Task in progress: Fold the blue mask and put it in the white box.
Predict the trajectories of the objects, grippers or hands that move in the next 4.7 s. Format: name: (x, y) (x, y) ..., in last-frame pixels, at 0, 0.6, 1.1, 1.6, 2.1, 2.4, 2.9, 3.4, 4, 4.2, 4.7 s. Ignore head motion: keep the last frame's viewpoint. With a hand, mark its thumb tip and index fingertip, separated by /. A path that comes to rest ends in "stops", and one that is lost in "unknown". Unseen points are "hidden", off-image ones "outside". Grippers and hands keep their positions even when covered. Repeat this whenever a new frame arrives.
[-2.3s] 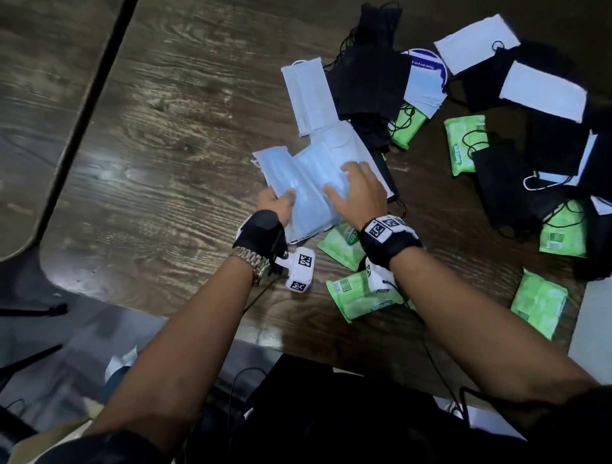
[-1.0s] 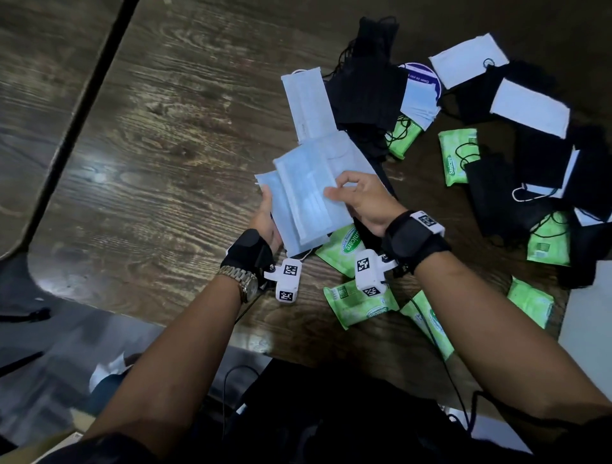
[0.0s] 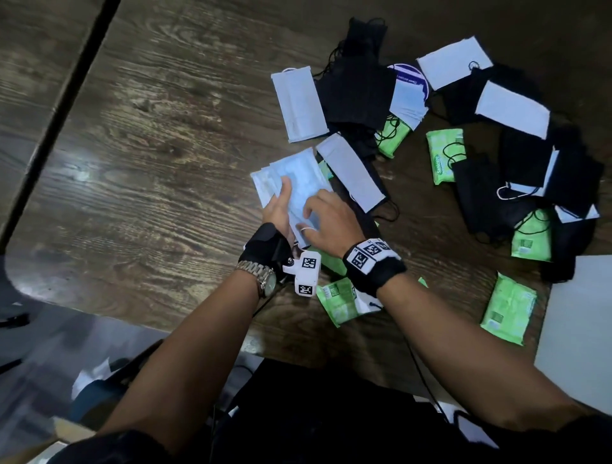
stack of blue masks: (292, 191) (288, 210) (293, 210) (292, 196) (294, 200) (272, 203) (246, 212) (294, 188) (360, 196) (368, 192) (478, 216)
blue mask with white back: (351, 172) (342, 161) (348, 170) (305, 189) hidden hidden hidden hidden hidden hidden hidden
left hand: (294, 176)/(299, 194) (282, 215)/(279, 210) (288, 214)/(285, 209) (295, 187)/(296, 201) (299, 196)/(297, 194) (270, 203)/(268, 201) (240, 209)/(240, 210) (304, 194)/(302, 197) (366, 222)/(357, 201) (374, 213)/(368, 197) (455, 203)/(447, 174)
right hand: (301, 228)/(309, 220) (346, 191)/(354, 185) (354, 183)/(361, 177) (307, 214)/(318, 210) (301, 191)/(313, 182) (305, 181)/(311, 193) (299, 198)/(304, 199) (305, 204)/(312, 197) (348, 225)/(355, 202) (353, 221)/(361, 201) (487, 244)/(499, 236)

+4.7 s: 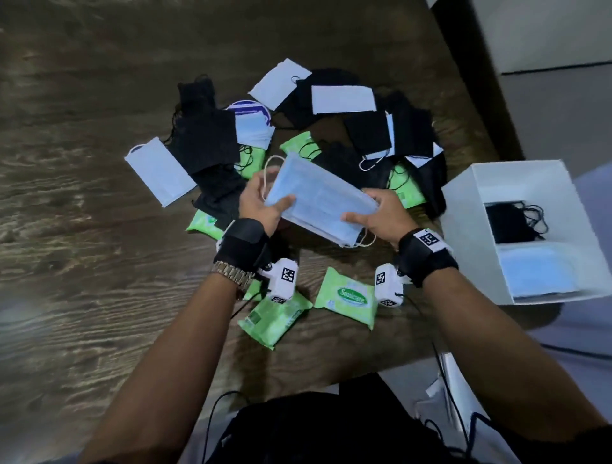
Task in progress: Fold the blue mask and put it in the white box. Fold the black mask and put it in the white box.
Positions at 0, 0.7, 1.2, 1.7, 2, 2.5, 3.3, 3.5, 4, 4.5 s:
stack of blue masks: (321, 200) (561, 250) (542, 272) (550, 271) (541, 270) (539, 262) stops
stack of black masks: (346, 165) (346, 165) (346, 165) (346, 165) (346, 165) (346, 165) (347, 170) (347, 173) (322, 208) (324, 210)
left hand: (297, 198)/(281, 178) (518, 250)/(537, 220) (517, 265)/(511, 251) (526, 284)/(518, 271) (519, 289)/(519, 278) (489, 195)/(479, 191) (347, 177)/(346, 172) (341, 181)/(341, 177) (301, 207)/(298, 205) (321, 199)/(318, 205)
right hand: (343, 217)/(349, 207) (577, 241)/(589, 219) (566, 266)/(565, 252) (567, 263)/(578, 252) (544, 290)/(534, 275) (493, 203)/(495, 190) (352, 213)/(352, 193) (358, 194)/(356, 185) (336, 204)/(348, 189) (333, 200)/(340, 201)

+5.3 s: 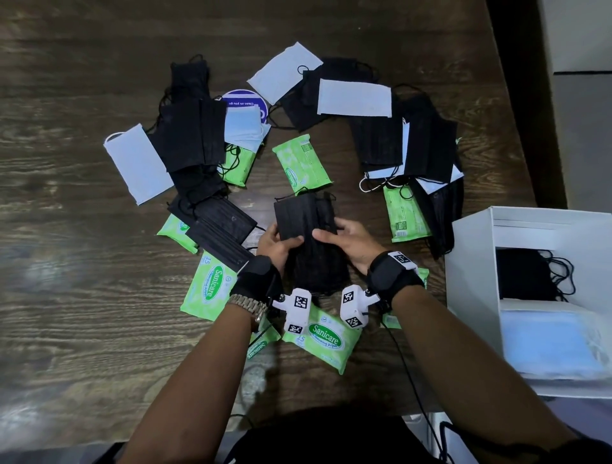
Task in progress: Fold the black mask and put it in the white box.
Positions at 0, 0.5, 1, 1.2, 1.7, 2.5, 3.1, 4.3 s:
stack of black masks: (311, 241) (316, 224) (326, 217) (329, 222) (328, 251) (322, 265) (327, 261) (334, 230)
left hand: (305, 242)/(296, 227) (306, 230)/(299, 215) (314, 228)/(309, 211) (315, 222)/(309, 209) (326, 248)/(318, 240) (301, 254)/(299, 250) (294, 256)/(299, 256) (326, 245)/(326, 225)
right hand: (313, 234)/(314, 227) (326, 225)/(328, 212) (338, 233)/(340, 211) (345, 227)/(346, 213) (336, 245)/(342, 242) (330, 257)/(349, 240) (338, 257)/(347, 258) (333, 243)/(340, 225)

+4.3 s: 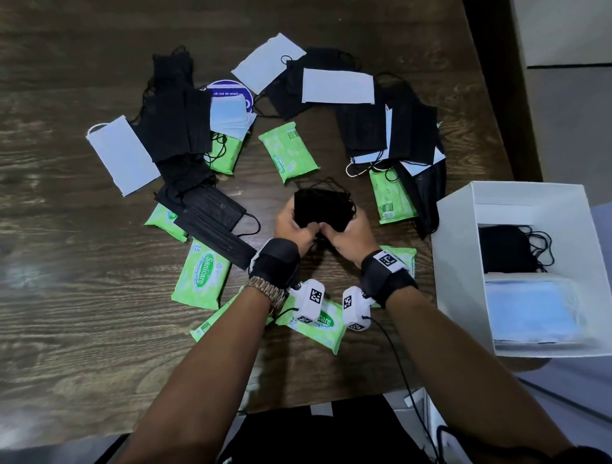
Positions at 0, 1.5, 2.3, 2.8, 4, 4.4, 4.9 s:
stack of black masks: (322, 210) (516, 249) (518, 261) (575, 244) hidden hidden hidden
stack of black masks: (215, 238) (215, 238) (215, 238) (215, 238) (195, 216) (211, 232) (167, 246)
black mask: (216, 206) (216, 206) (216, 206) (216, 206) (216, 206) (216, 206) (200, 203)
left hand: (316, 227)/(315, 207) (479, 233)/(471, 224) (482, 266)/(474, 248) (365, 181)/(372, 181) (196, 213)/(203, 241) (197, 235)/(198, 235) (164, 248)/(160, 250)
right hand: (322, 225)/(328, 207) (524, 243)/(521, 236) (510, 247)/(499, 235) (413, 159)/(421, 159) (206, 241)/(213, 237) (196, 237)/(207, 238) (209, 212)/(224, 192)

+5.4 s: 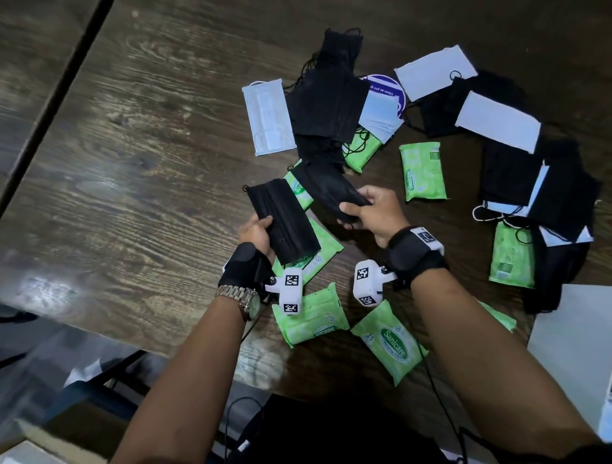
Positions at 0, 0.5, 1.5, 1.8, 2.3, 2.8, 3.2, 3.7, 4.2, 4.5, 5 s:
stack of black masks: (283, 221) (312, 216) (311, 236) (328, 231) (321, 232) (321, 234) (311, 234) (311, 234) (308, 238) (331, 236) (367, 226)
black mask: (330, 189) (318, 212) hidden hidden hidden hidden hidden hidden hidden hidden hidden
black mask: (320, 150) (320, 150) (330, 196) (335, 227) hidden hidden hidden hidden hidden hidden hidden
black mask: (349, 110) (349, 110) (349, 110) (349, 110) (349, 110) (349, 110) (349, 110) (344, 130) (367, 140) (412, 200) (490, 266)
left hand: (272, 222)/(276, 209) (314, 211)/(314, 210) (302, 222)/(311, 220) (334, 210)/(333, 220) (323, 224)/(323, 225) (333, 223)/(332, 222) (320, 234)/(315, 225) (315, 225)/(315, 225) (312, 230)/(311, 229) (305, 198)/(338, 205) (387, 238)/(383, 231)
right hand: (341, 207)/(348, 204) (316, 241)/(330, 232) (354, 204)/(369, 214) (352, 253)/(362, 261) (341, 213)/(350, 209) (341, 208)/(330, 205) (353, 147)/(365, 154) (352, 151)/(361, 157) (349, 158)/(359, 167) (366, 200)/(368, 194) (393, 229)/(397, 222)

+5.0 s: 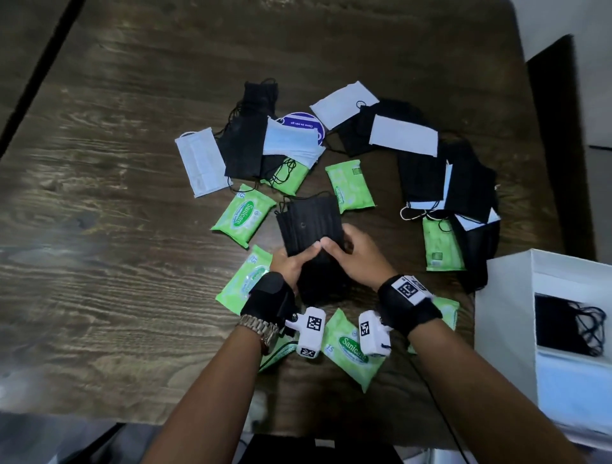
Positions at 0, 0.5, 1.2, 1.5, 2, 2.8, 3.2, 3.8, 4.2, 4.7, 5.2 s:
stack of black masks: (314, 244) (344, 252) (438, 235) (510, 262) (507, 305) (522, 310) (545, 324) stops
black mask: hidden hidden hidden hidden hidden hidden (510, 276) (469, 235) (406, 248) (379, 254) (365, 248)
black mask: hidden hidden hidden hidden hidden hidden hidden (497, 242) (497, 242) (454, 241) (416, 240)
left hand: (321, 249)/(318, 244) (356, 251)/(354, 250) (514, 250)/(480, 246) (523, 268)/(529, 237) (554, 334)/(545, 313) (579, 348)/(571, 342) (501, 260)/(498, 260) (413, 257)/(416, 258) (412, 245)/(407, 242) (374, 250)/(374, 244) (360, 246)/(361, 241)
right hand: (323, 240)/(329, 233) (356, 261)/(371, 226) (507, 288)/(524, 272) (599, 308)/outside (578, 338)/(577, 334) (571, 338)/(574, 341) (530, 244)/(528, 256) (441, 254)/(450, 253) (442, 255)/(437, 253) (453, 233)/(496, 230) (406, 249)/(416, 239)

